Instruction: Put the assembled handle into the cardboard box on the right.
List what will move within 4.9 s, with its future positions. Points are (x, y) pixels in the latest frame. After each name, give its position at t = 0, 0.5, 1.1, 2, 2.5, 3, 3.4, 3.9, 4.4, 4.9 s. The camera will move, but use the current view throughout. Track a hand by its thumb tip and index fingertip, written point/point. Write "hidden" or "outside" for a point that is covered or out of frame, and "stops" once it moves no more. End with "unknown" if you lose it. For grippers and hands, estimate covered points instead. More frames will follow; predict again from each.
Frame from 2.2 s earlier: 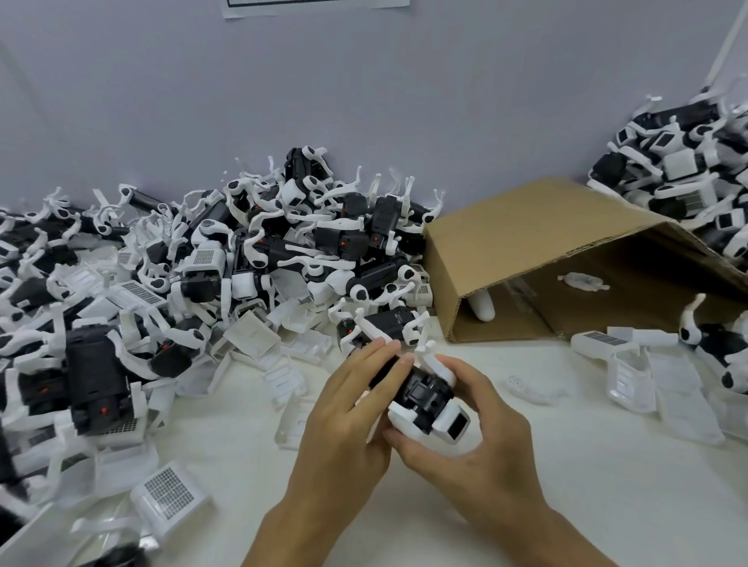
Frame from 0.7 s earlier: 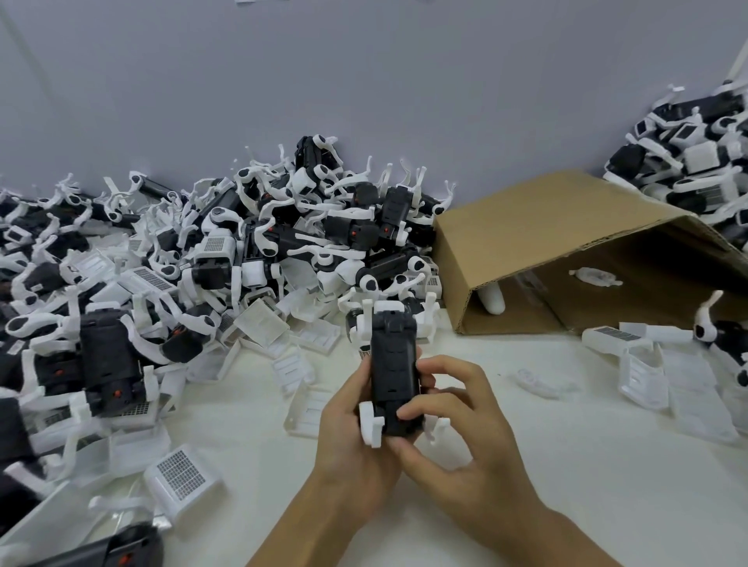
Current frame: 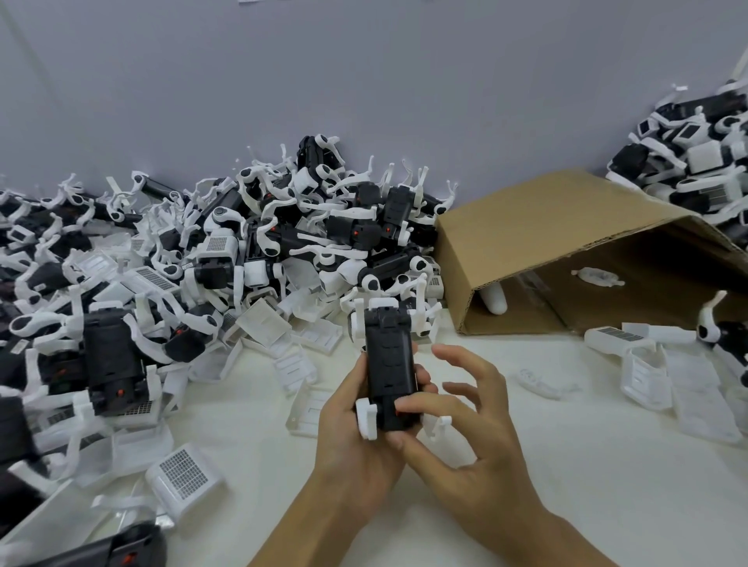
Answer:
black and white handle: (390, 365) (388, 365) (405, 355) (458, 357) (440, 357) (426, 359) (424, 363) (427, 373) (436, 397) (443, 394)
white shell with grid panel: (307, 410) (307, 410) (307, 410) (364, 346) (408, 362) (406, 361) (407, 365) (417, 384) (435, 412) (446, 407)
left hand: (372, 352)/(426, 357) (372, 350)/(427, 353) (425, 370)/(400, 338) (349, 344)/(357, 326) (420, 371)/(408, 338) (415, 372)/(401, 342) (416, 370)/(405, 338) (448, 400)/(409, 369) (432, 380)/(445, 395) (435, 387)/(439, 384)
right hand: (392, 434)/(396, 402) (391, 436)/(394, 411) (438, 392)/(408, 359) (447, 378)/(428, 356) (422, 383)/(413, 348) (425, 387)/(407, 352) (430, 390)/(415, 355) (451, 393)/(410, 371) (446, 383)/(417, 362) (464, 364)/(428, 391)

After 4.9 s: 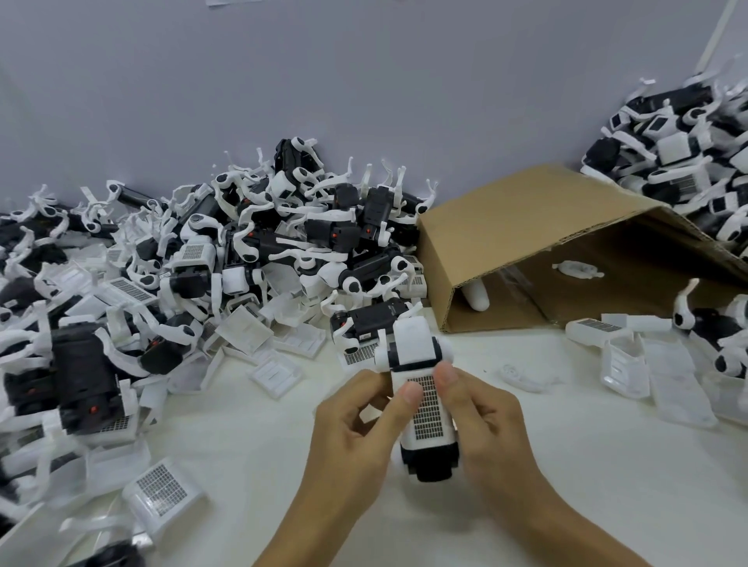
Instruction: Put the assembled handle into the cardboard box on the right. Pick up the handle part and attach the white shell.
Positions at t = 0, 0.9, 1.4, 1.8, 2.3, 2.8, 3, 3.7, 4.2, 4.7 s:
black and white handle: (421, 395) (635, 157) outside hidden hidden hidden hidden hidden hidden hidden
white shell with grid panel: (424, 408) (662, 197) hidden hidden hidden hidden hidden hidden hidden hidden
black and white handle: (332, 235) (332, 235) (332, 235) (332, 235) (334, 234) (366, 326) (339, 324) (392, 349) (397, 347) (404, 355)
left hand: (412, 388)/(419, 384) (381, 347)/(413, 338) (352, 286)/(370, 296) (310, 344)/(316, 345) (318, 328)/(328, 354) (345, 310)/(373, 295) (342, 301)/(359, 308) (413, 344)/(413, 342) (424, 357)/(420, 351) (373, 367)/(380, 319)
right hand: (440, 364)/(409, 392) (632, 250)/(687, 207) (691, 168)/(704, 173) (373, 261)/(362, 227) (357, 245)/(355, 236) (393, 352)/(375, 355) (431, 361)/(428, 340) (364, 414)/(387, 362) (371, 408)/(396, 355) (386, 402)/(432, 318)

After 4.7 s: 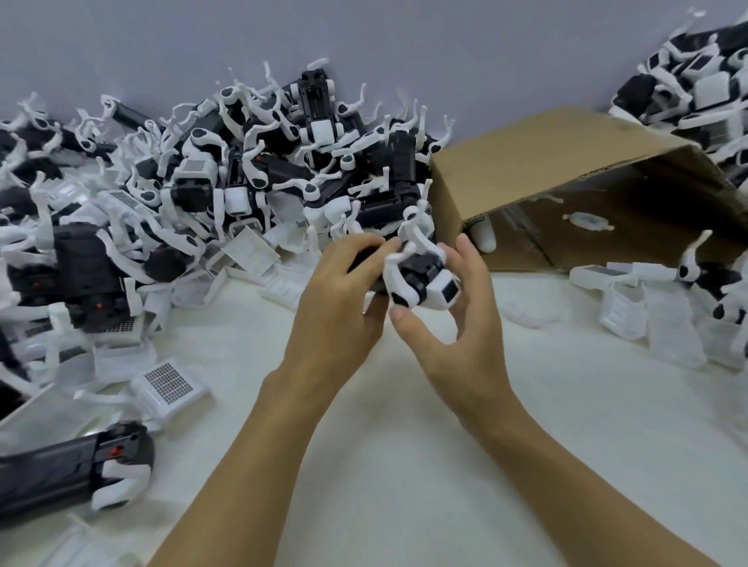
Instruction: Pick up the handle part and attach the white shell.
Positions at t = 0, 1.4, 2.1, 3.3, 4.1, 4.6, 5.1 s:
black and white handle: (411, 275) (375, 259) (378, 261) (399, 267) (425, 250) stops
white shell with grid panel: hidden hidden hidden hidden (350, 263) (356, 271) (402, 252)
left hand: (378, 288)/(390, 239) (356, 247)/(403, 243) (360, 243)/(405, 250) (406, 244)/(390, 245) (321, 231)/(344, 230) (393, 273)/(352, 243) (395, 239)/(383, 215)
right hand: (391, 315)/(443, 240) (375, 327)/(394, 276) (379, 326)/(386, 307) (391, 299)/(407, 254) (430, 277)/(424, 242) (415, 288)/(421, 243) (421, 279)/(425, 243)

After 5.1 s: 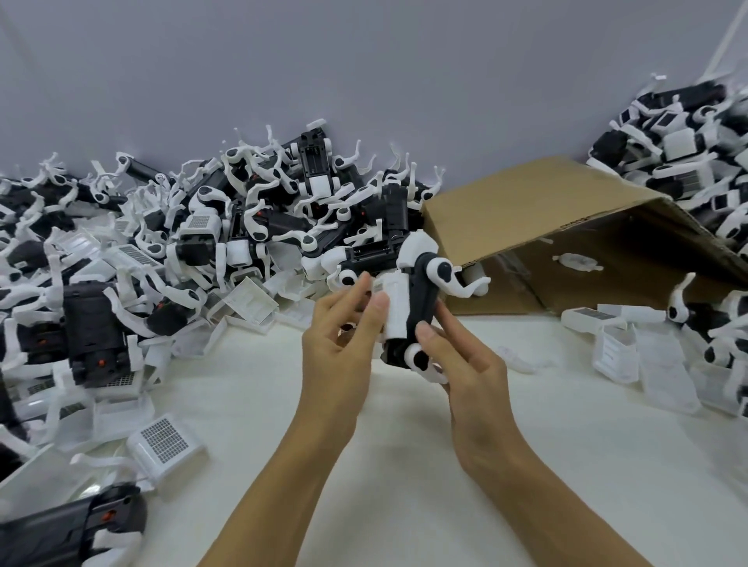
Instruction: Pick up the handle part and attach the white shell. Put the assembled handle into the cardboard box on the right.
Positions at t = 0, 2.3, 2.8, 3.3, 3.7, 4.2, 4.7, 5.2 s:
black and white handle: (414, 304) (486, 306) hidden hidden hidden hidden hidden hidden
white shell with grid panel: (393, 304) (491, 326) hidden hidden hidden hidden hidden hidden
black and white handle: (370, 304) (370, 304) (381, 311) (393, 319) (406, 326) (398, 312) (405, 316) (420, 328)
left hand: (384, 295)/(374, 270) (350, 326)/(335, 281) unknown
right hand: (410, 332)/(414, 296) (469, 342)/(501, 326) unknown

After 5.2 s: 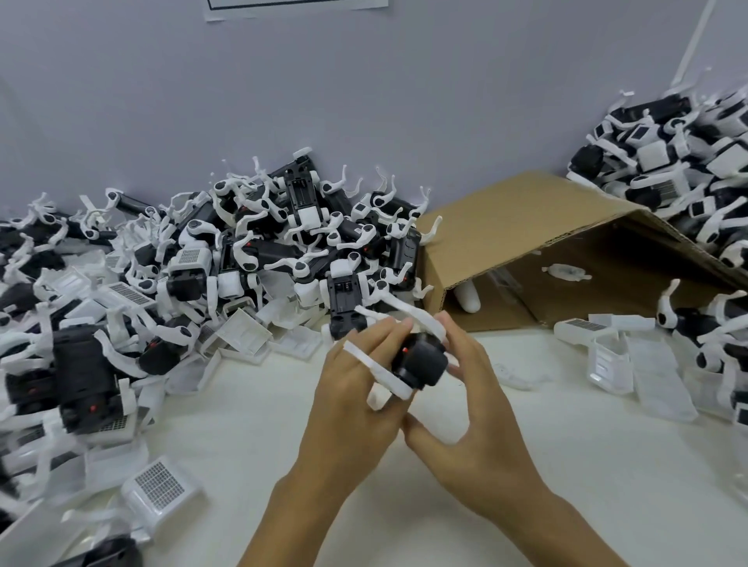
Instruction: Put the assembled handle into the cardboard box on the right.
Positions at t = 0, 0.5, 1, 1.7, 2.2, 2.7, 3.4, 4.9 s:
black and white handle: (411, 357) (416, 352) (431, 337) (410, 338) (416, 341) (417, 340) (424, 338) (452, 355)
left hand: (419, 372)/(413, 325) (404, 368)/(409, 320) (380, 335)/(406, 342) (391, 337)/(398, 309) (397, 343)/(402, 312) (396, 341)/(400, 309) (392, 331)/(419, 322) (376, 386)/(349, 371)
right hand: (396, 417)/(433, 316) (396, 400)/(443, 320) (409, 393)/(463, 309) (426, 394)/(412, 350) (429, 390)/(420, 349) (430, 382)/(422, 347) (429, 388)/(448, 337) (432, 368)/(439, 350)

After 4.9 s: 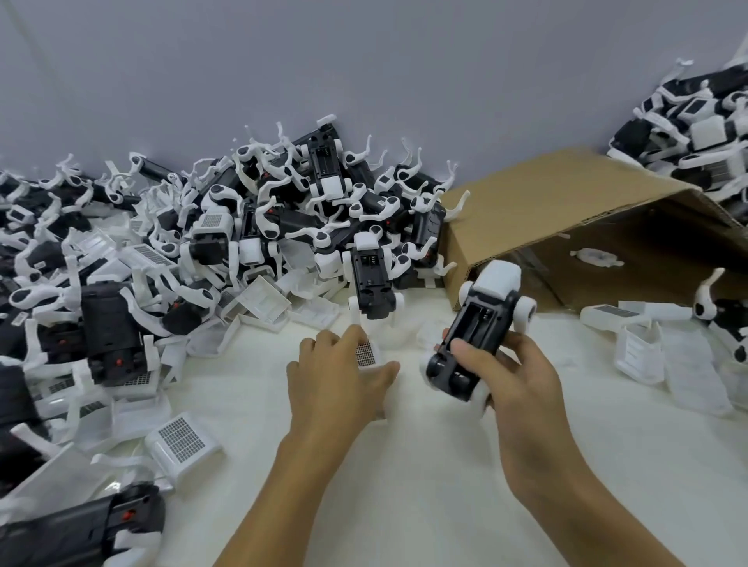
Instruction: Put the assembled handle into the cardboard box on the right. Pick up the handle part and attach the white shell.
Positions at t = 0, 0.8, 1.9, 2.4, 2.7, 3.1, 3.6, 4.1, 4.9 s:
black and white handle: (477, 331) (472, 320) (460, 346) (468, 342) (476, 347) (456, 347) (561, 276) outside hidden
white shell with grid panel: (366, 354) (404, 298) (455, 347) (462, 353) (474, 358) (451, 354) (592, 300) hidden hidden
black and white handle: (372, 278) (372, 278) (372, 278) (372, 278) (372, 278) (372, 278) (372, 278) (323, 284) (347, 311)
clear plastic tray: (376, 403) (409, 482) stops
left hand: (395, 359)/(367, 343) (420, 308)/(409, 278) unknown
right hand: (455, 343)/(462, 326) (479, 330)/(462, 308) (448, 337)/(437, 327) (475, 333)/(454, 315) (490, 325)/(462, 316) (441, 352)/(444, 345) (575, 301)/(603, 277) outside (394, 374)/(384, 360)

